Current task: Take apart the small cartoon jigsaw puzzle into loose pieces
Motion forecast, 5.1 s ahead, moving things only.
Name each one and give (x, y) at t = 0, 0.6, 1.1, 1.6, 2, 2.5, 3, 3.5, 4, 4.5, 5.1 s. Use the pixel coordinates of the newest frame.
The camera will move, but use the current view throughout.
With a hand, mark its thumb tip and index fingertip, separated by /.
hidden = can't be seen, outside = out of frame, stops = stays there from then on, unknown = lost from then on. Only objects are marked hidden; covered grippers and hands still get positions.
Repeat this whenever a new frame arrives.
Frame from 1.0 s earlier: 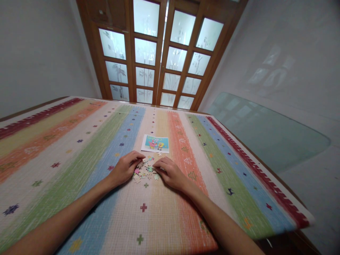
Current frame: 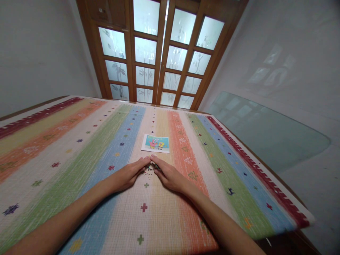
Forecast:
pile of small jigsaw pieces: (149, 169) (145, 169) (147, 168) (150, 165) (150, 165) (148, 165) (148, 166) (142, 168) (140, 171) (139, 170) (137, 171)
left hand: (144, 169)/(155, 159) (140, 177)/(146, 164) (144, 172)/(145, 166) (145, 172)/(152, 169) (145, 171)/(150, 167) (145, 171)/(143, 172) (140, 159)/(145, 155) (136, 152)/(147, 148) (147, 150)/(150, 141) (148, 150)/(146, 145) (155, 151)/(150, 144)
right hand: (155, 172)/(149, 157) (149, 185)/(149, 162) (152, 175)/(150, 171) (156, 172)/(154, 169) (157, 171)/(154, 168) (156, 171)/(154, 169) (153, 175)/(152, 160) (143, 184)/(147, 160) (135, 188)/(143, 156) (128, 185)/(137, 160) (126, 187)/(137, 162)

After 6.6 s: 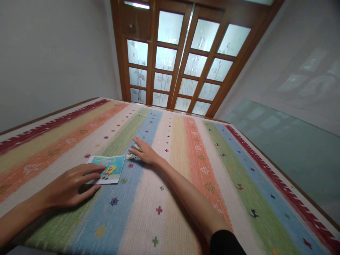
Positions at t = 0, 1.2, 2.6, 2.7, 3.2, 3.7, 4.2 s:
cartoon picture card: (105, 170) (106, 174) (108, 177) stops
left hand: (94, 184)/(105, 179) (121, 182)/(128, 161) (144, 146)/(145, 142) (138, 139)/(140, 137) (120, 174)/(117, 156) (120, 171)/(119, 151) (122, 168)/(121, 150)
right hand: (128, 151)/(131, 139) (143, 155)/(145, 153) (169, 160)/(167, 161) (173, 160)/(171, 163) (176, 158)/(175, 165) (176, 161)/(176, 168) (178, 162)/(178, 168)

